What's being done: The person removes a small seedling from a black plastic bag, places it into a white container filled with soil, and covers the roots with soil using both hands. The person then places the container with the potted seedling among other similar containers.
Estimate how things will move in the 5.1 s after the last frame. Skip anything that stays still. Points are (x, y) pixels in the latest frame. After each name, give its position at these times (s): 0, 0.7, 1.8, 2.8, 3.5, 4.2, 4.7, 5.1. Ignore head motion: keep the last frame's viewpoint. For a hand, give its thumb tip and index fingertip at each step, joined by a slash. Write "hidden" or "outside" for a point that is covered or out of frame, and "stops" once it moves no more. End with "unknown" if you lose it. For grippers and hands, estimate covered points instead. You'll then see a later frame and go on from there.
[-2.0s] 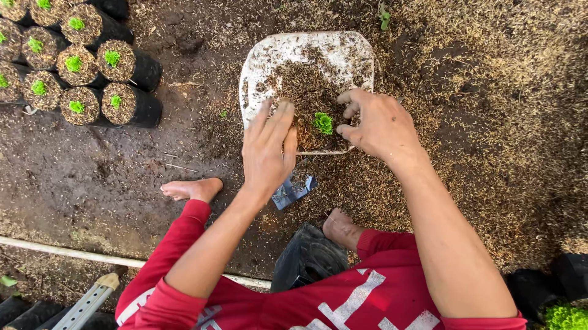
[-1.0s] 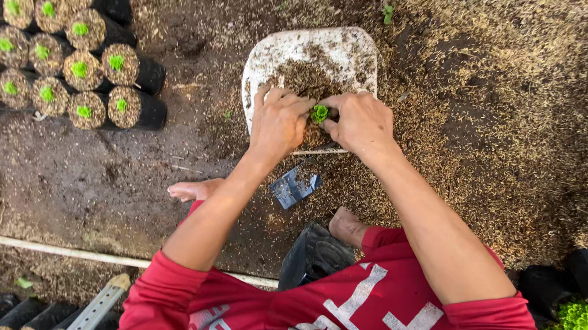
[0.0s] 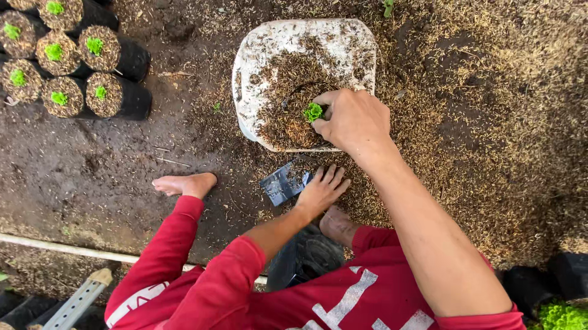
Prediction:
left hand: (337, 191)/(350, 176) (330, 174)/(329, 162) (353, 167)/(345, 135) (294, 126)/(295, 119) (323, 183)/(328, 175) (364, 199)/(364, 184) (305, 98)/(325, 92) (319, 95)/(329, 94)
right hand: (319, 126)/(317, 103) (307, 122)/(313, 103) (307, 122)/(314, 103) (329, 128)/(329, 119) (350, 117)/(346, 108) (355, 125)/(348, 107) (324, 147)/(324, 112) (333, 142)/(334, 112)

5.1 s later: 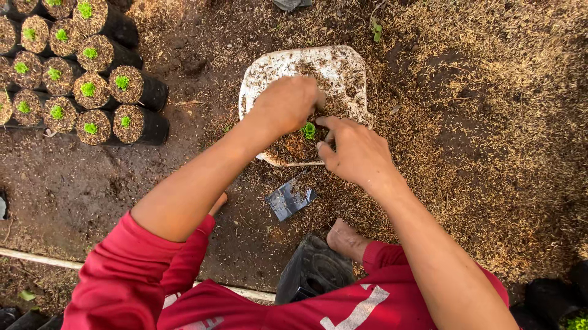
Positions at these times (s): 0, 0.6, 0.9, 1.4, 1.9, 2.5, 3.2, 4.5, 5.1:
left hand: (310, 109)/(319, 107) (317, 119)/(329, 118) (316, 119)/(330, 117) (299, 116)/(308, 115) (315, 127)/(321, 126) (342, 204)/(354, 191) (300, 177)/(304, 167) (308, 181)/(304, 146) (357, 215)/(369, 197)
right hand: (322, 148)/(323, 121) (351, 135)/(350, 124) (344, 135)/(349, 119) (328, 131)/(327, 120) (355, 120)/(353, 110) (355, 120)/(356, 108) (300, 134)/(303, 114) (328, 117)/(335, 103) (349, 119)/(351, 111)

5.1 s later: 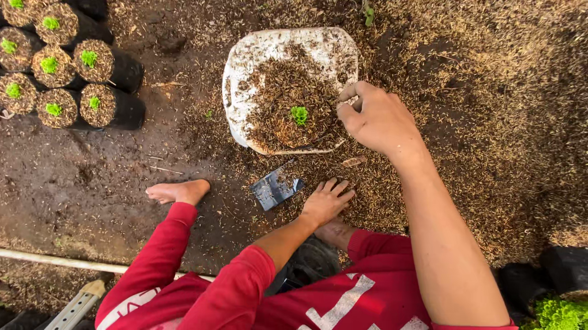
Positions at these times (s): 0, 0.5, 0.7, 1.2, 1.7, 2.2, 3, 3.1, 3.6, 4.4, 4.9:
left hand: (345, 206)/(357, 189) (349, 195)/(350, 183) (334, 167)/(335, 152) (315, 157)/(323, 135) (321, 140)/(327, 121) (314, 143)/(323, 134) (286, 92)/(290, 86) (281, 105)/(282, 99) (292, 163)/(295, 159) (283, 170)/(286, 163) (273, 113)/(272, 94)
right hand: (343, 109)/(345, 100) (343, 115)/(346, 106) (330, 129)/(344, 136) (331, 132)/(334, 135) (349, 115)/(350, 114) (344, 114)/(347, 113) (328, 118)/(331, 105) (321, 120)/(321, 104) (320, 121)/(317, 108) (280, 119)/(283, 100) (296, 73)/(299, 69)

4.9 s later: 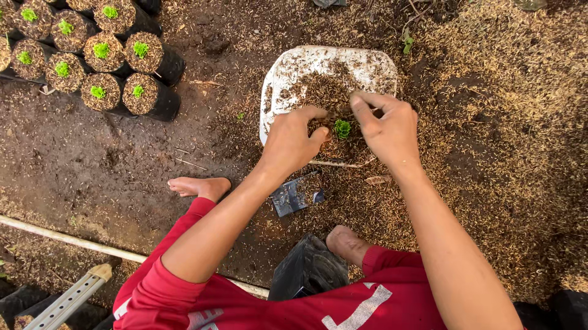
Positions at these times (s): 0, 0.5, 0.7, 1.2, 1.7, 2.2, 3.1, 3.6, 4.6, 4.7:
left hand: (323, 131)/(323, 114) (326, 122)/(330, 105) (317, 124)/(333, 100) (319, 133)/(315, 123) (346, 148)/(337, 102) (339, 156)/(331, 112) (338, 160)/(332, 117) (339, 145)/(328, 101) (339, 150)/(330, 101) (340, 164)/(329, 120)
right hand: (353, 99)/(354, 95) (371, 96)/(370, 92) (367, 104)/(365, 100) (364, 111)/(361, 103) (364, 114)/(363, 101) (341, 139)/(345, 121) (342, 146)/(344, 133) (365, 130)/(363, 113) (362, 125)/(359, 114) (360, 127)/(357, 117)

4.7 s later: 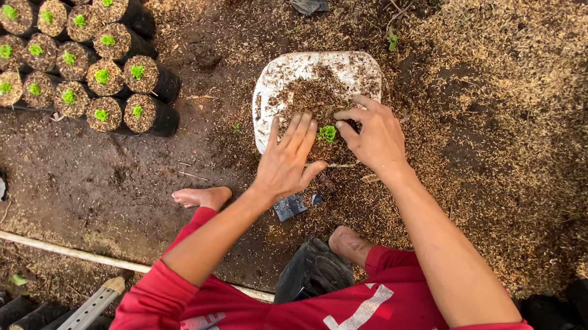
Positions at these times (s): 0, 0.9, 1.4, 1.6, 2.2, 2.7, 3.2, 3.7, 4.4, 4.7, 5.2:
black plastic grow bag with green seedling: (327, 133) (327, 133) (327, 133) (327, 133) (324, 131) (324, 132) (305, 127) (182, 102) (178, 104) stops
left hand: (324, 163)/(311, 122) (337, 175)/(338, 153) (317, 173)/(323, 150) (297, 145)/(289, 128) (295, 135)/(293, 143) (297, 133)/(288, 140) (273, 134)/(275, 142) (164, 116)/(171, 123) (186, 93)/(179, 89) (294, 118)/(276, 89) (394, 168)/(389, 136)
right hand: (340, 126)/(338, 116) (342, 138)/(341, 130) (339, 140)/(344, 132) (350, 128)/(366, 121) (349, 136)/(358, 142) (348, 135)/(358, 128) (332, 127)/(346, 132) (278, 114)/(287, 111) (306, 104)/(315, 105) (363, 87)/(367, 92) (421, 97)/(413, 99)

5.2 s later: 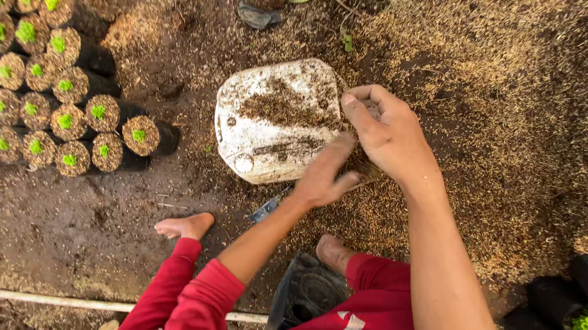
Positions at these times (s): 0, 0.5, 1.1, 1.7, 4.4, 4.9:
left hand: (353, 171)/(346, 138) (339, 135)/(334, 114) (345, 181)/(342, 151) (334, 140)/(315, 108) (345, 103)/(327, 74) (344, 104)/(325, 77)
right hand: (346, 99)/(346, 100) (369, 110)/(366, 110) (356, 120)/(352, 119) (447, 119)/(449, 116) unknown

